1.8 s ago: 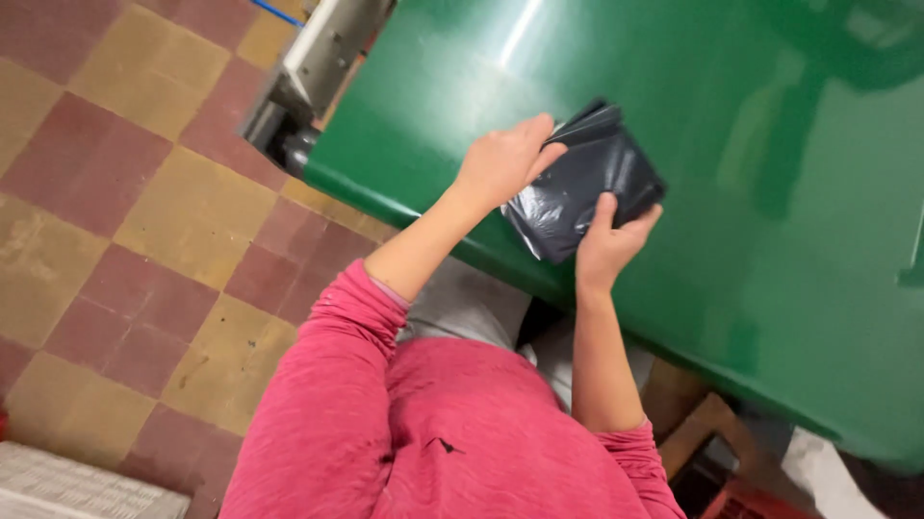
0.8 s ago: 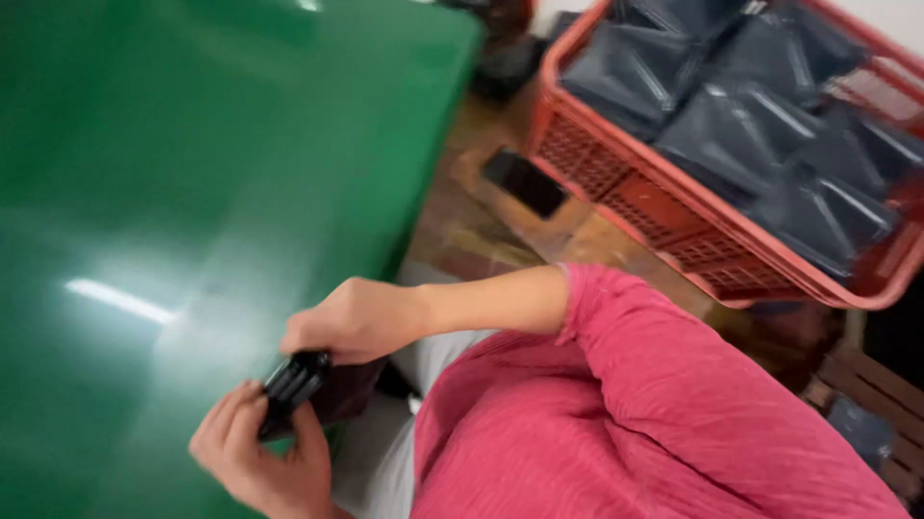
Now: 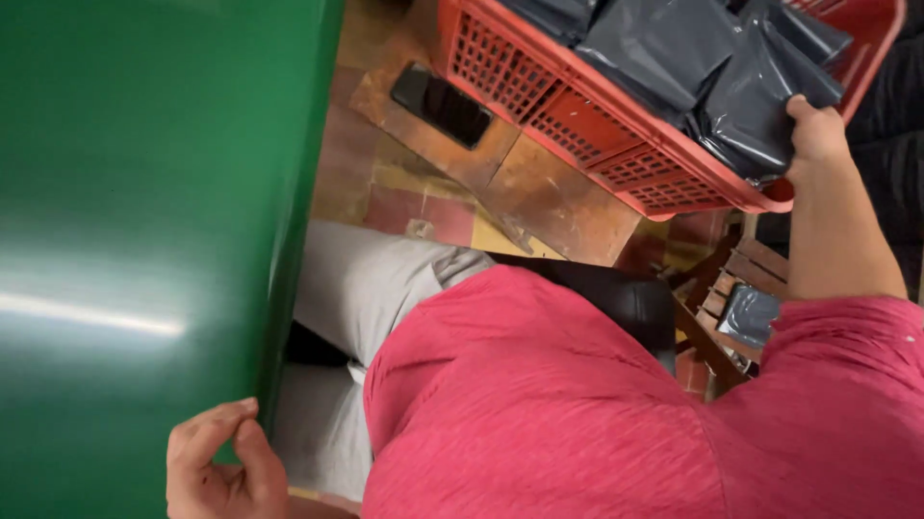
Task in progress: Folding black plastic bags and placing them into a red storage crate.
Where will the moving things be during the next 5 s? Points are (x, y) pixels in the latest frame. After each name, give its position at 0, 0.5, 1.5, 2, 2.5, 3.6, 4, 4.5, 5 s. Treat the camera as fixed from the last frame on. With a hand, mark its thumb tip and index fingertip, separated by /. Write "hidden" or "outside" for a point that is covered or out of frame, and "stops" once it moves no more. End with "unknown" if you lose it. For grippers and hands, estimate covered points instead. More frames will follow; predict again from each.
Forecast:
black plastic bag: hidden (37, 211) (143, 253) (200, 222) (193, 231) (196, 253) (205, 250) (214, 241) (221, 239)
left hand: (243, 419)/(229, 423) (323, 363)/(264, 347) (44, 333)/(53, 330) (88, 271)/(76, 279) (70, 321)/(140, 267) (132, 300)/(175, 313) (136, 315)/(147, 328) (242, 428)/(183, 439) outside

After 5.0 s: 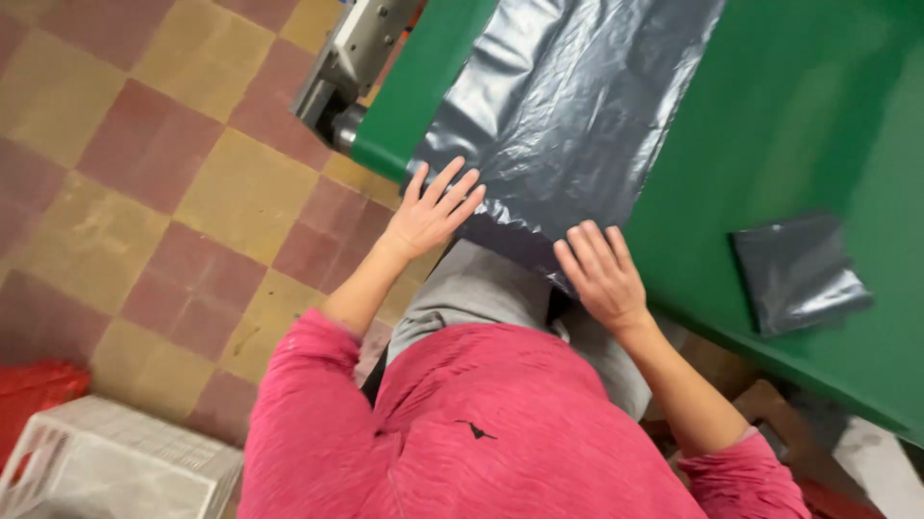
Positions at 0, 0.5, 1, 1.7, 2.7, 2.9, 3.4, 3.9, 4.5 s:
black plastic bag: (570, 108) (593, 139) (591, 125) (596, 105) (602, 152) (613, 160) (705, 218) (805, 291) (824, 344)
left hand: (459, 208)/(478, 186) (538, 64)/(534, 48) (567, 2)/outside outside/(551, 35) (586, 91)/(579, 128) (604, 123)/(578, 118) (715, 208)/(712, 191) (848, 272)/(838, 241) (892, 395)/outside
right hand: (581, 264)/(563, 240) (721, 161)/(726, 154) (685, 65)/(704, 41) (674, 154)/(674, 136) (618, 203)/(609, 205) (651, 191)/(641, 179) (760, 261)/(810, 260) (880, 329)/outside (919, 437)/outside

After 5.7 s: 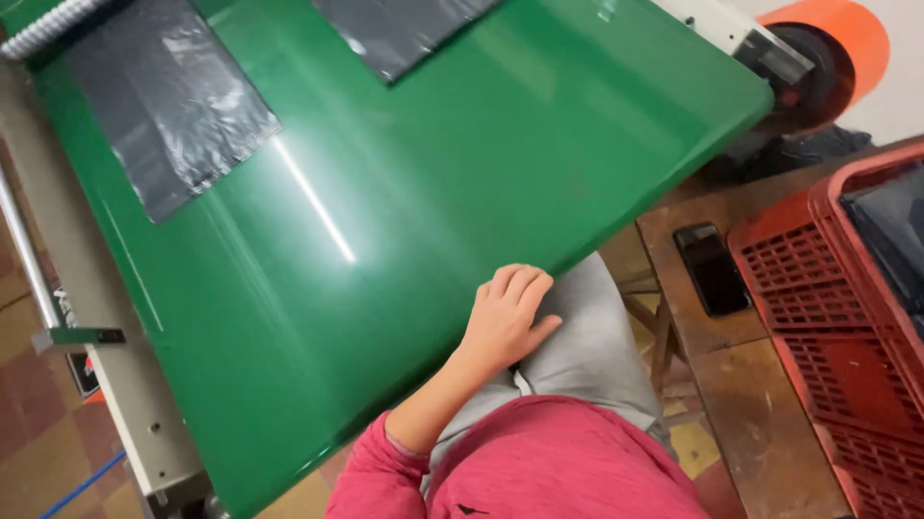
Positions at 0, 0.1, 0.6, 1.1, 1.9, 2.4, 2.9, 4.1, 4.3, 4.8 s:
black plastic bag: (401, 26) (401, 26) (401, 26) (495, 136) (508, 138) (507, 141) (533, 146) (554, 164) (541, 181) (529, 197)
black plastic bag: (170, 104) (170, 104) (170, 104) (170, 104) (170, 104) (170, 104) (170, 104) (170, 104) (170, 104) (219, 420)
left hand: (559, 322)/(553, 284) (541, 309)/(533, 264) (525, 288)/(515, 233) (457, 204)/(454, 199) (422, 120)/(409, 121) (401, 133)/(453, 136) (478, 224)/(472, 208) (442, 221)/(430, 216) (400, 404)/(358, 369) (284, 489)/(271, 467)
right hand: (812, 351)/(832, 320) (740, 320)/(754, 291) (604, 255)/(595, 250) (670, 164)/(680, 151) (533, 91)/(533, 61) (566, 123)/(557, 107) (527, 217)/(514, 185) (482, 218)/(483, 163) (467, 270)/(459, 200) (380, 420)/(354, 432)

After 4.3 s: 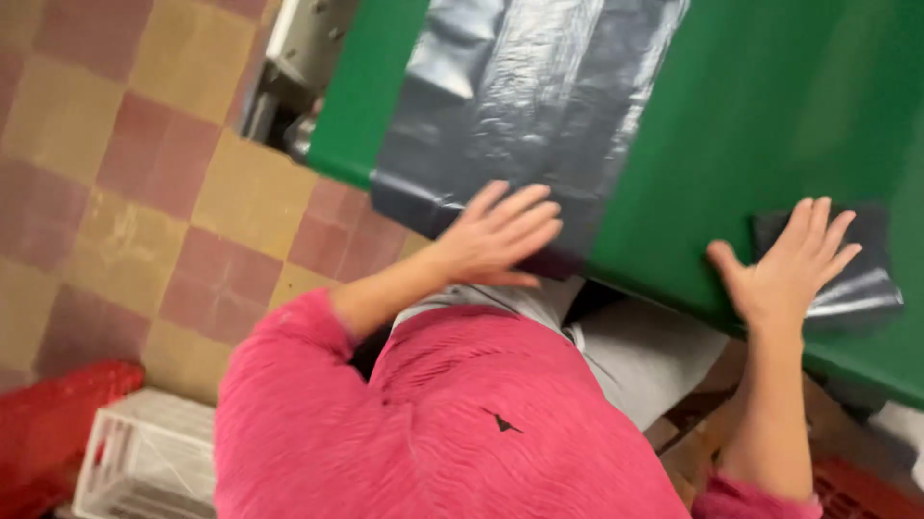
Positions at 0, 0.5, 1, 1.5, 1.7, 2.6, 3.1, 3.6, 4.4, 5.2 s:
black plastic bag: (845, 271) (795, 259) (795, 259) (795, 259) (795, 259) (795, 259) (795, 259) (795, 259) hidden hidden
black plastic bag: (520, 115) (477, 126) (526, 124) (547, 102) (557, 92) (544, 126) (587, 144) (726, 227) (875, 273) outside
left hand: (532, 278)/(551, 221) (382, 221)/(396, 198) (456, 51)/(452, 32) outside (544, 27)/outside (460, 173)/(453, 165) (555, 103)/(530, 114) (694, 204)/(678, 177) (868, 230)/(866, 189) (901, 487)/outside
right hand: (696, 254)/(785, 202) (505, 268)/(481, 253) (665, 130)/(679, 121) (637, 46)/(655, 10) (636, 51)/(648, 29) (510, 197)/(509, 147) (604, 186)/(599, 167) (737, 262)/(777, 258) (892, 298)/outside outside

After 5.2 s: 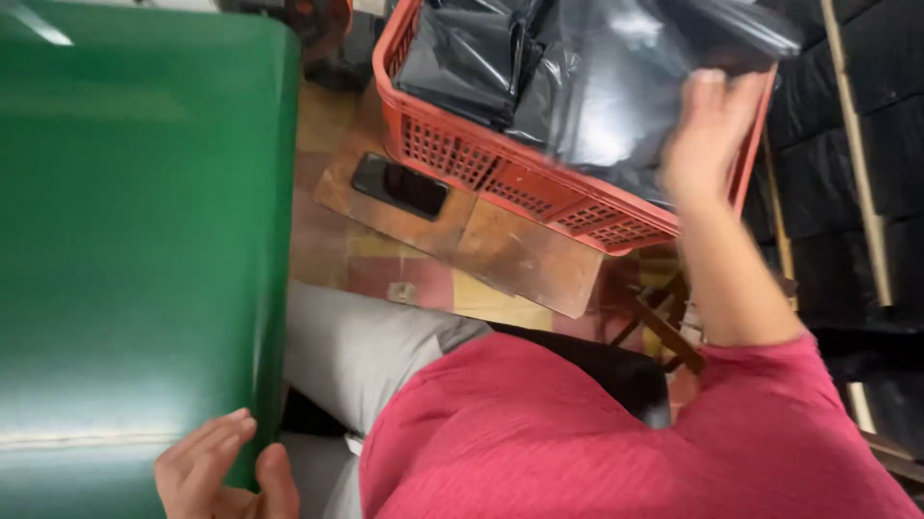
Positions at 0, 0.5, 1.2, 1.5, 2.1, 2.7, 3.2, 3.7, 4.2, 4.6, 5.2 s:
black plastic bag: (642, 87) (650, 140) hidden hidden hidden hidden hidden hidden hidden hidden hidden
black plastic bag: hidden hidden hidden hidden outside (44, 366) (55, 367) (81, 410) (124, 435) (144, 411) (134, 467)
left hand: (275, 436)/(235, 444) (275, 429)/(246, 425) (324, 446)/(278, 437) (314, 435)/(244, 421) (235, 484)/(202, 474) (65, 357)/(62, 365) (48, 375)/(93, 344) (98, 432)/(110, 414) (248, 430)/(238, 431) (144, 423)/(170, 420) outside
right hand: (687, 91)/(698, 85) (676, 144)/(711, 134) (376, 314)/(360, 294) (339, 311)/(334, 320) (327, 242)/(320, 218) (134, 220)/(90, 186) (116, 246)/(89, 235) (242, 293)/(222, 303) (268, 423)/(226, 431) (220, 345)/(210, 351) (230, 428)/(187, 403)

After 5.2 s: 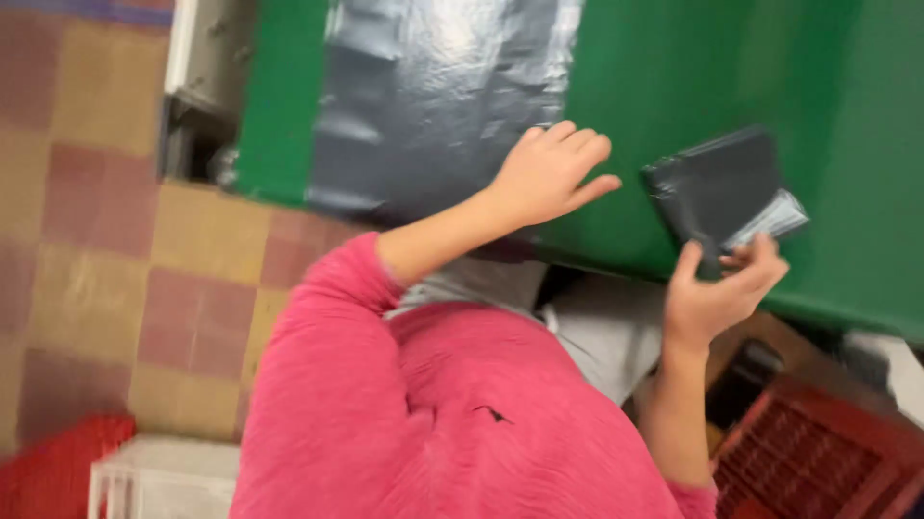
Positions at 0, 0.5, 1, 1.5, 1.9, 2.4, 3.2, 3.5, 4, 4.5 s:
black plastic bag: (725, 199) (699, 196) stops
black plastic bag: (440, 101) (478, 121) (480, 128) (504, 107) (502, 97) (470, 90) (434, 114) (436, 112) (424, 105) (517, 126)
left hand: (603, 182)/(587, 155) (334, 220)/(344, 194) (318, 37)/(377, 85) (396, 54)/(388, 53) (479, 53)/(468, 43) outside (313, 132)/(315, 127) (311, 142)/(312, 129) (387, 85)/(394, 118) (504, 121)/(485, 113)
right hand: (675, 247)/(738, 232) (476, 270)/(451, 256) (569, 102)/(569, 95) (578, 43)/(604, 4) (566, 27)/(581, 7) (511, 147)/(516, 132) (367, 168)/(362, 123) (358, 171)/(356, 120) (446, 141)/(437, 134) (570, 161)/(615, 151)

